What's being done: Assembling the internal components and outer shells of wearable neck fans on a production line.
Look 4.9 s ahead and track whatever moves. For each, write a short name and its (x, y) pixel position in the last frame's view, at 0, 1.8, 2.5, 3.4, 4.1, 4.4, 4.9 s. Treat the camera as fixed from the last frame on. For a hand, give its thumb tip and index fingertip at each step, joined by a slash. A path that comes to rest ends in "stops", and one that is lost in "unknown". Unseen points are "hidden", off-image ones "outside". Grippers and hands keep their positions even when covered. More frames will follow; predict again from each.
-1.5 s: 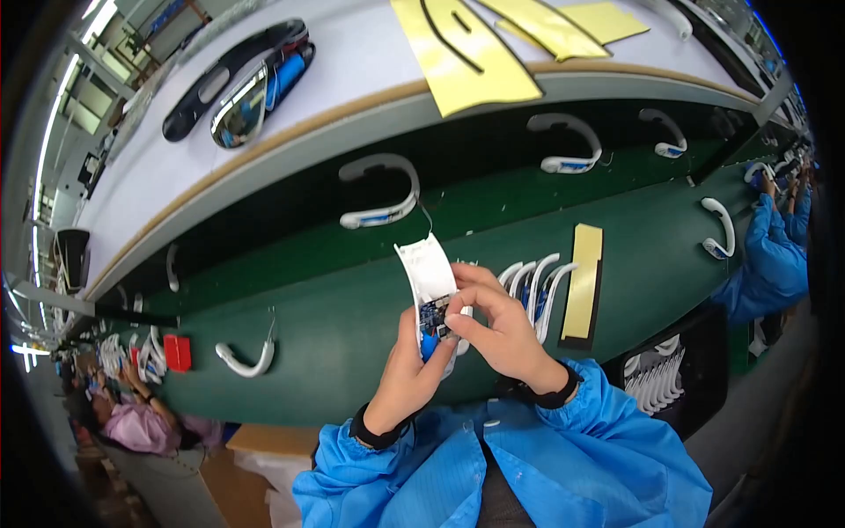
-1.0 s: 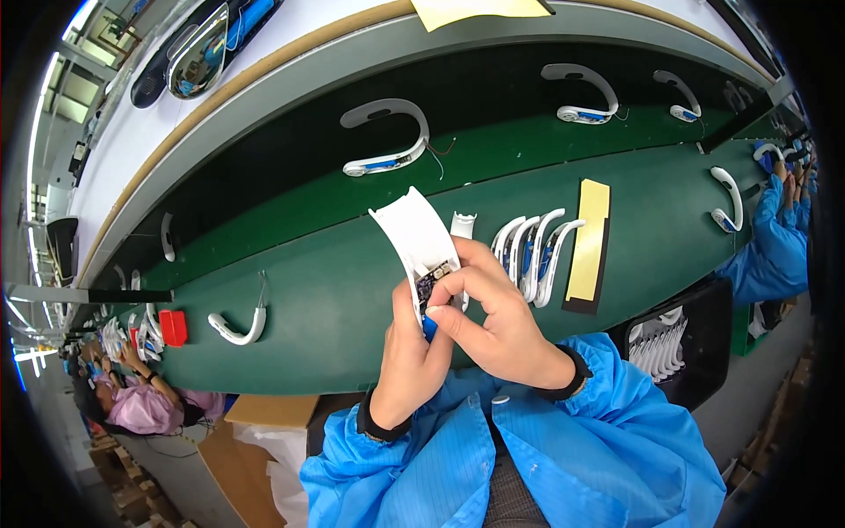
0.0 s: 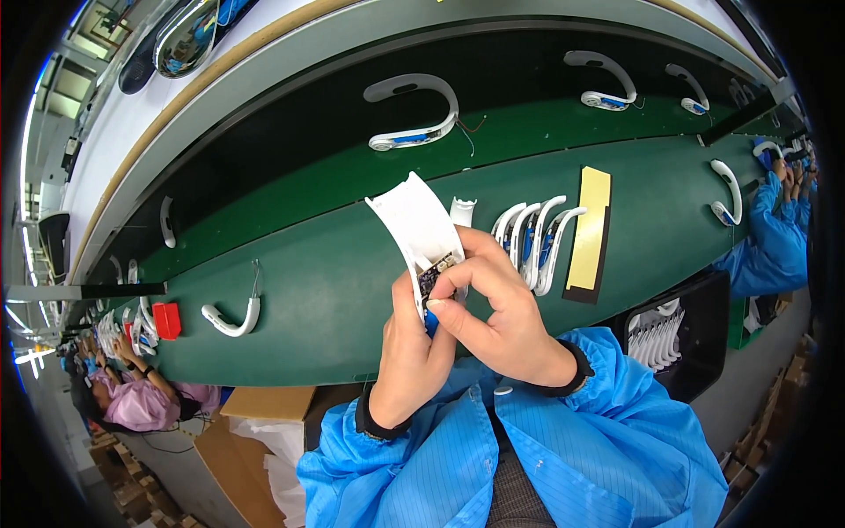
white fan shell with circuit board: (424, 246) (450, 349) (469, 358) (403, 183) (368, 164) (353, 157) (330, 146)
curved white fan arm with wire: (234, 330) (316, 371) (342, 381) (404, 119) (374, 110) (362, 106) (343, 101)
white fan shell with vent slot: (166, 222) (166, 222) (166, 222) (166, 222) (328, 227) (365, 229) (403, 231)
left hand: (445, 309)/(423, 261) (344, 306)/(355, 278) (381, 329)/(396, 295) (248, 275)/(246, 274) (236, 224)/(227, 221) (234, 210)/(231, 208) (402, 264)/(392, 251)
right hand: (440, 307)/(446, 295) (396, 311)/(388, 260) (413, 319)/(410, 290) (444, 153)/(460, 161) (459, 234)/(464, 231) (517, 281)/(537, 266) (545, 301)/(559, 292)

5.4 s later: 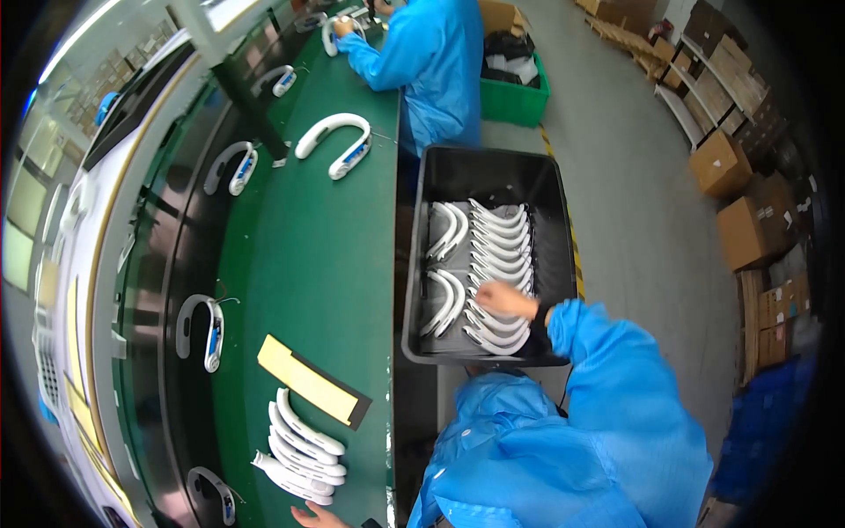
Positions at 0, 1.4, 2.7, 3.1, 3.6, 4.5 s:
bunch of curved white fan arms: (499, 327) (488, 346) (488, 341) (491, 332) (527, 302) outside
left hand: (308, 495)/(298, 498) (496, 324)/(502, 311) (495, 329)/(498, 311) (497, 323)/(497, 311) (527, 300)/(525, 286) (287, 527)/(261, 517)
right hand: (478, 299)/(480, 299) (507, 348)/(505, 359) (505, 346)/(514, 352) (517, 327)/(513, 330) (524, 308)/(524, 304) (267, 490)/(261, 481)

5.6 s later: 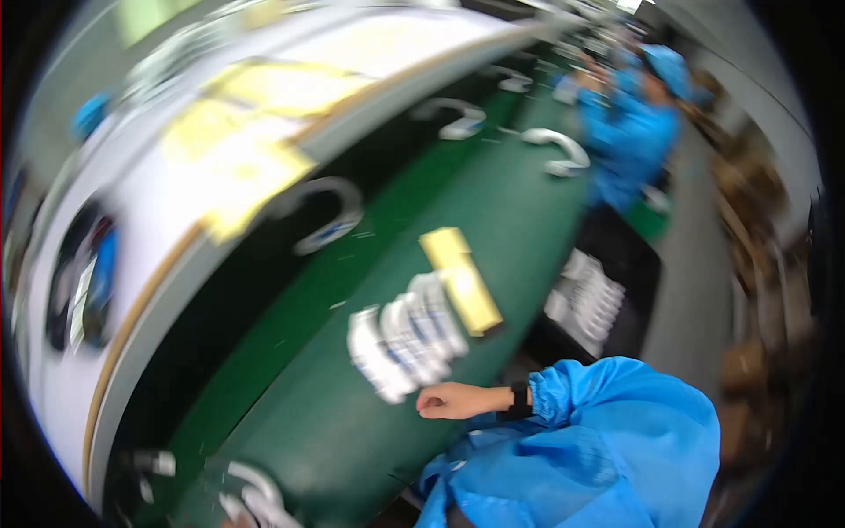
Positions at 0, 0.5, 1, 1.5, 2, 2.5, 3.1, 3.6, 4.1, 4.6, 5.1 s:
bunch of curved white fan arms: (257, 502) hidden hidden hidden hidden (253, 522) stops
pair of curved white fan arms: (558, 310) (558, 310) (551, 312) (550, 317) (622, 276) (290, 431) (248, 504) (243, 512) stops
pair of curved white fan arms: (606, 316) (606, 316) (575, 338) (572, 348) (612, 323) (578, 297) (320, 463) (273, 472) stops
translucent plastic film strip: hidden hidden hidden hidden hidden (588, 236) (341, 449) (302, 449) (338, 518) hidden hidden
left hand: (240, 498)/(219, 495) (563, 305)/(557, 289) (551, 334)/(540, 313) (548, 340)/(543, 322) (627, 302)/(615, 287) (341, 471)/(296, 442) (275, 525)/(241, 513) (301, 496)/(275, 481) outside/(318, 527) outside outside
right hand: (425, 412)/(423, 409) (598, 308)/(594, 313) (592, 344)/(595, 356) (589, 347)/(597, 364) (623, 324)/(629, 318) (593, 274)/(591, 258) (285, 451)/(295, 424) (347, 473)/(328, 456) (342, 504)/(325, 497) (393, 503)/(377, 499) (426, 473)/(409, 463)

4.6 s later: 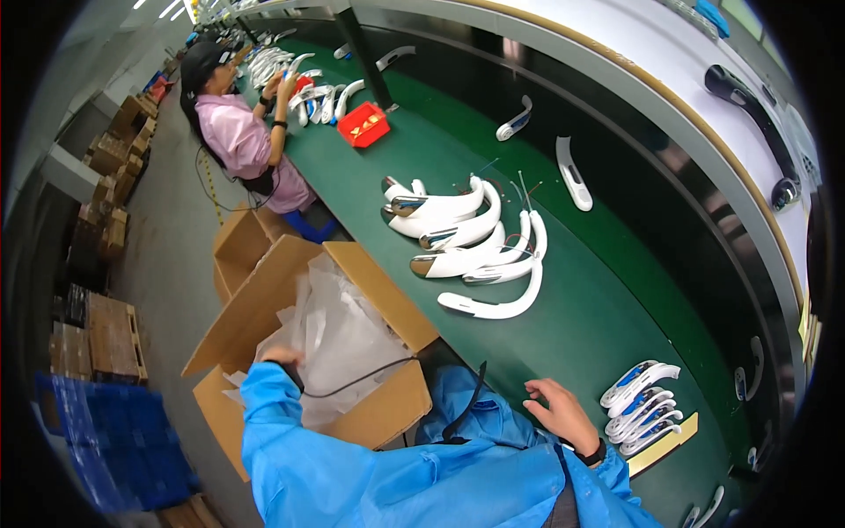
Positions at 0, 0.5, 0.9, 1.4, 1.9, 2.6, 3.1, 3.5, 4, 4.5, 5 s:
white fan shell with circuit board: (573, 176) (573, 176) (573, 176) (573, 176) (573, 176) (573, 176) (606, 246) (626, 304) (640, 370) (640, 382) (633, 384)
white fan shell with circuit board: (515, 120) (515, 120) (515, 120) (515, 120) (556, 196) (598, 309) (614, 332) (626, 350) (639, 371) stops
left hand: (301, 352)/(295, 355) (415, 212)/(420, 198) (705, 409)/(711, 399) (598, 268)/(594, 259) (564, 173)/(556, 159) (572, 341)/(591, 308) (623, 239)/(618, 218) (656, 265)/(647, 243) (659, 390)/(664, 371) (639, 428)/(656, 386) (636, 435)/(654, 394)
right hand: (530, 403)/(531, 385) (548, 429)/(557, 412) (639, 469)/(639, 466) (616, 466)/(618, 467) (597, 512)/(596, 515) (639, 467)/(637, 467) (614, 478)/(612, 477) (640, 462)/(639, 460) (679, 425)/(681, 420) (648, 433)/(652, 429) (636, 439)/(644, 434)

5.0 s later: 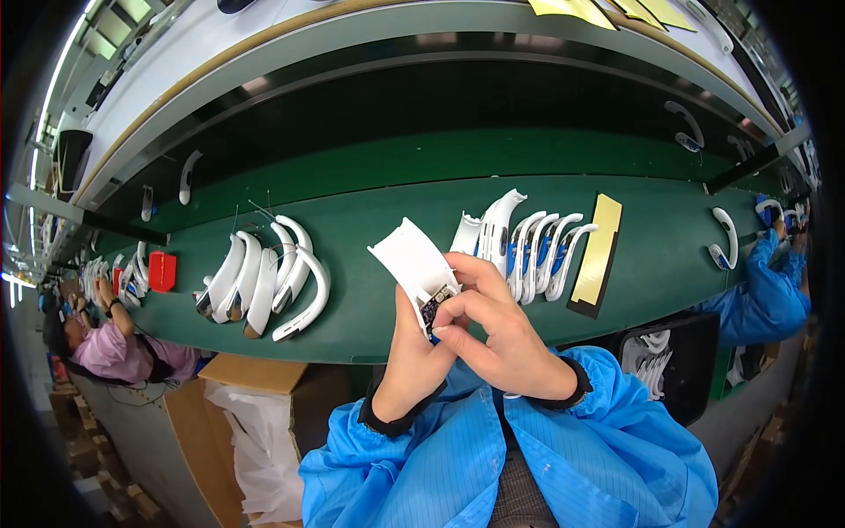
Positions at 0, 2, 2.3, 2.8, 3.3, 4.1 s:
white fan shell with circuit board: (421, 275) (504, 314) (534, 322) (553, 286) (543, 270) (555, 163)
white fan shell with circuit board: (465, 238) (465, 238) (465, 238) (465, 238) (465, 238) (449, 268)
curved white fan arm with wire: (316, 300) (393, 329) (423, 329) (466, 286) (444, 270) (564, 104)
left hand: (463, 320)/(435, 270) (406, 282)/(410, 247) (438, 286)/(443, 257) (491, 258)/(501, 249) (469, 258)/(474, 247) (446, 291)/(430, 253)
right hand: (447, 333)/(444, 323) (444, 273)/(449, 224) (472, 279)/(473, 253) (506, 271)/(511, 256) (489, 274)/(490, 259) (568, 163)/(574, 176)

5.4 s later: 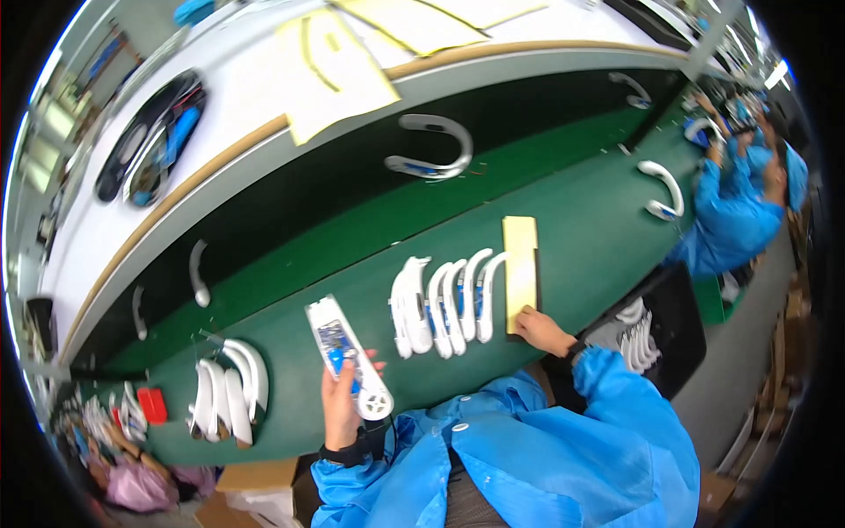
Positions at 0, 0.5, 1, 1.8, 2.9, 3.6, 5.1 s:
white fan shell with circuit board: (346, 356) (347, 347) (350, 350) (384, 325) (414, 380) (419, 380) (438, 343)
curved white fan arm with wire: (257, 372) (257, 372) (257, 372) (257, 372) (317, 408) (324, 410) (333, 333)
left hand: (349, 362)/(353, 349) (386, 378)/(362, 355) (390, 386)/(361, 359) (405, 373)/(380, 337) (315, 368)/(317, 339) (321, 385)/(317, 351) (298, 296)/(324, 297)
right hand: (519, 327)/(521, 326) (392, 380)/(388, 372) (381, 395)/(376, 387) (373, 345)/(368, 296) (370, 355)/(361, 309) (362, 360)/(364, 347) (395, 289)/(407, 278)

